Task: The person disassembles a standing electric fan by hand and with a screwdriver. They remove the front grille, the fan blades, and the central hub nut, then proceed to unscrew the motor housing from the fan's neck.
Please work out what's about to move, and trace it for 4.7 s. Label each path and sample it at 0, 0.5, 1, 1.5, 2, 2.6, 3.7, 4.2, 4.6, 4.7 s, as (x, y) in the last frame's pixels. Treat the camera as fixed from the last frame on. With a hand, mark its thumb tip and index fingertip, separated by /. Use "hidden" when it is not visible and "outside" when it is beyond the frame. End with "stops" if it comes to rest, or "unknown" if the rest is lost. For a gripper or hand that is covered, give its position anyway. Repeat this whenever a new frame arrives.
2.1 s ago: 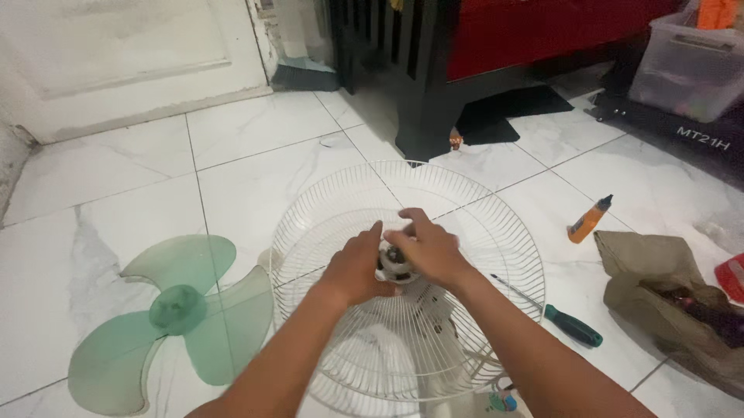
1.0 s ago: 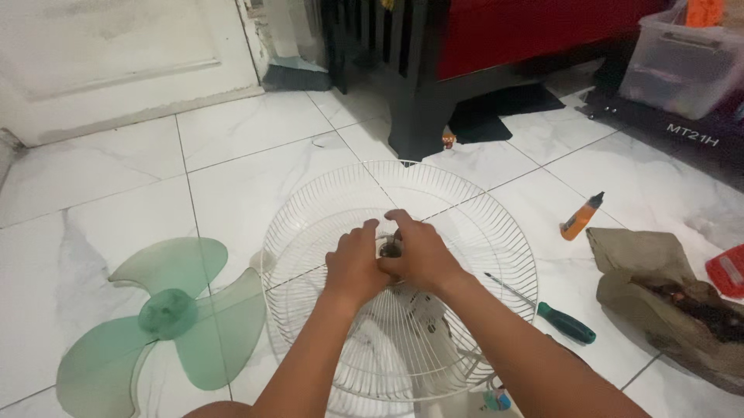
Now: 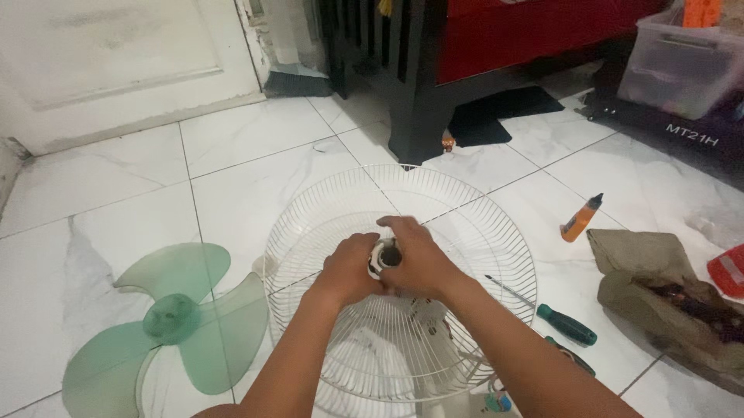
white plastic ring nut: (386, 255) (386, 228) (375, 225) (226, 258) (160, 336) (215, 322) (221, 316) stops
left hand: (388, 295)/(380, 242) (392, 248)/(380, 208) (355, 224)/(358, 212) (197, 261)/(214, 245) (147, 347)/(150, 329) (219, 338)/(214, 317) (391, 275)/(380, 245) (396, 280)/(387, 258) stops
right hand: (384, 279)/(381, 222) (394, 225)/(391, 210) (399, 204)/(362, 218) (246, 232)/(232, 254) (170, 353)/(174, 338) (224, 332)/(217, 321) (397, 256)/(402, 230) (402, 269)/(403, 252) (422, 283)/(416, 262) (437, 275)/(433, 249)

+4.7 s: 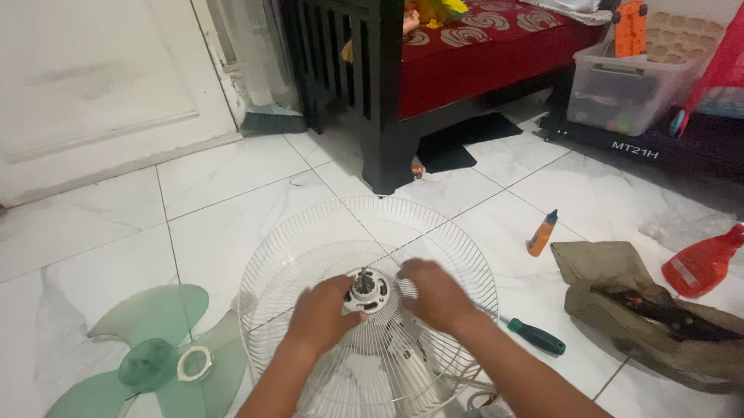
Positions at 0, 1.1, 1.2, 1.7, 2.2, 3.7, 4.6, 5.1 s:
white wire rear fan grille: (366, 294) (360, 266) (359, 260) (365, 211) (360, 149) (242, 244) (285, 238) (284, 236)
left hand: (364, 317)/(356, 285) (265, 275)/(242, 230) (263, 270)/(238, 223) (258, 223)/(221, 169) (220, 163)/(153, 89) (129, 272)/(137, 271) (211, 266)/(212, 271) (223, 259)/(203, 254)
right hand: (404, 303)/(400, 278) (480, 240)/(473, 202) (482, 234)/(476, 194) (507, 200)/(518, 149) (552, 137)/(577, 61) (334, 229)/(348, 205) (353, 239)/(356, 229) (361, 232)/(372, 229)

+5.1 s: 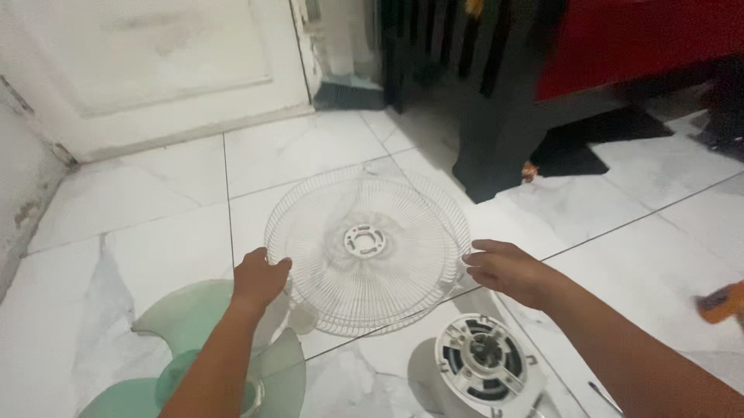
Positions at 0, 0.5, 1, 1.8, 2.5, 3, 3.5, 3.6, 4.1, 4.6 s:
screwdriver with thick green and black handle: (656, 410) (656, 410) (653, 393) (646, 361) (542, 329) (523, 339) (514, 338) (511, 339) stops
left hand: (287, 260)/(264, 250) (441, 304)/(420, 275) (500, 354)/(465, 303) (499, 401)/(475, 328) (485, 408)/(474, 339) (483, 406)/(473, 350) (473, 390)/(470, 374) (473, 389)/(469, 374) (473, 390)/(470, 376) (476, 379)/(474, 372)
right hand: (467, 258)/(474, 250) (473, 309)/(467, 289) (542, 337)/(530, 313) (685, 399)/(680, 383) (577, 338)/(575, 295) (556, 351)/(546, 307) (527, 354)/(538, 316) (534, 353)/(534, 315) (532, 354)/(527, 313) (524, 353)/(516, 306)

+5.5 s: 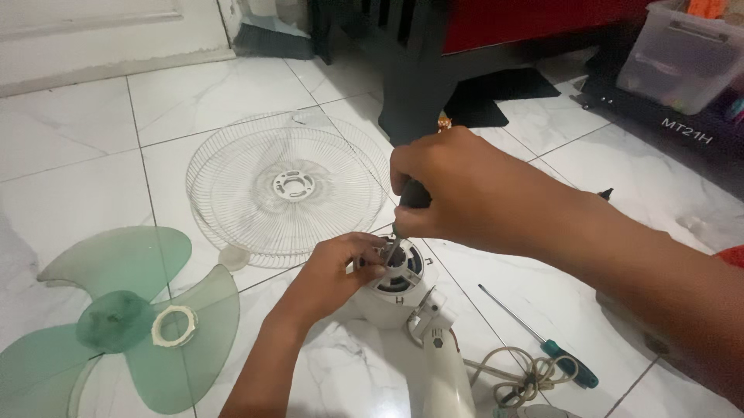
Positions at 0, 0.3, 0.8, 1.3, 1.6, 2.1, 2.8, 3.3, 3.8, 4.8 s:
screwdriver with thick green and black handle: (402, 224) (404, 231) (396, 228) (400, 223) (403, 215) (389, 213) (403, 227) (402, 225) (397, 222) (407, 216)
right hand: (402, 221)/(414, 197) (396, 216)/(421, 200) (390, 234)/(371, 183) (393, 230)/(373, 179) (407, 223)/(399, 169) (389, 215)/(389, 176) (408, 226)/(385, 195) (389, 219)/(408, 192) (392, 214)/(396, 187) (410, 202)/(413, 183)

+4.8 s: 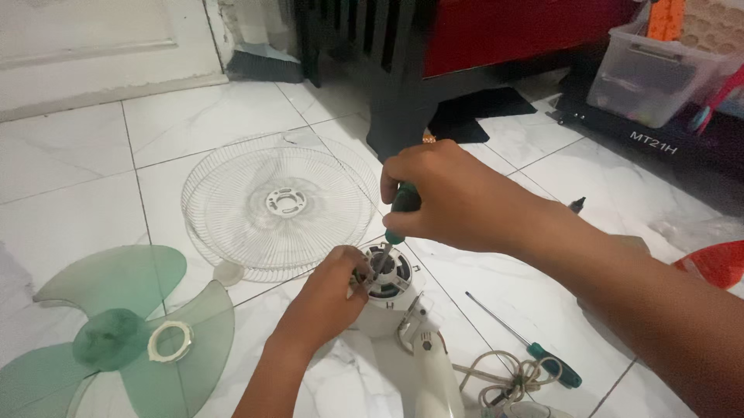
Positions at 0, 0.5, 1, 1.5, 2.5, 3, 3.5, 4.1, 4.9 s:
screwdriver with thick green and black handle: (395, 233) (387, 222) (387, 222) (388, 219) (388, 215) (377, 213) (378, 217) (383, 218) (374, 210)
left hand: (364, 292)/(367, 273) (355, 279)/(364, 261) (352, 277)/(364, 264) (350, 276)/(364, 262) (349, 277)/(364, 264) (353, 273)/(363, 262) (356, 270)/(361, 262) stops
right hand: (398, 220)/(400, 202) (389, 212)/(394, 194) (388, 213)/(395, 193) (389, 207)/(396, 188) (374, 206)/(380, 172) (372, 201)/(372, 172) (375, 200)/(373, 173) (374, 212)/(373, 179) (368, 203)/(355, 177)

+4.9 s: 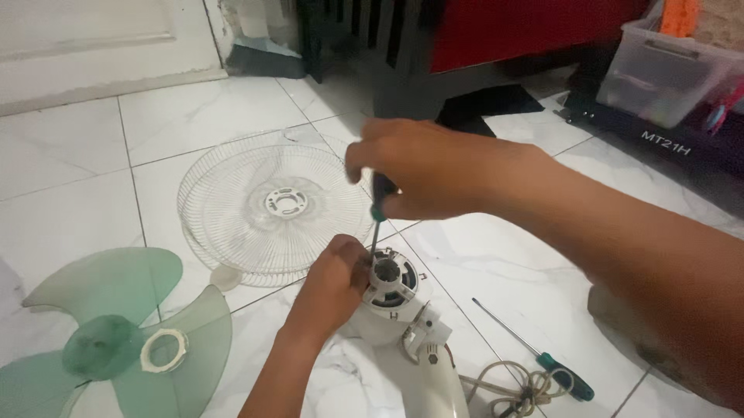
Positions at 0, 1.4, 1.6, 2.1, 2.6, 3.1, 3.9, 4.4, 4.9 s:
screwdriver with thick green and black handle: (379, 210) (431, 194) (433, 204) (439, 206) (436, 212) (430, 214) (426, 215) (423, 215) (419, 211)
left hand: (365, 269)/(367, 262) (368, 264)/(368, 257) (368, 261)/(367, 254) (373, 256)/(369, 253) (391, 248)/(392, 250) (389, 248)/(389, 248) (384, 253)/(388, 249) (383, 250)/(388, 247) (380, 258)/(396, 250)
right hand: (373, 203)/(359, 176) (442, 187)/(435, 154) (442, 198)/(441, 168) (448, 197)/(445, 168) (440, 208)/(438, 179) (438, 209)/(435, 179) (421, 212)/(427, 190) (418, 203)/(427, 185) (412, 205)/(427, 179)

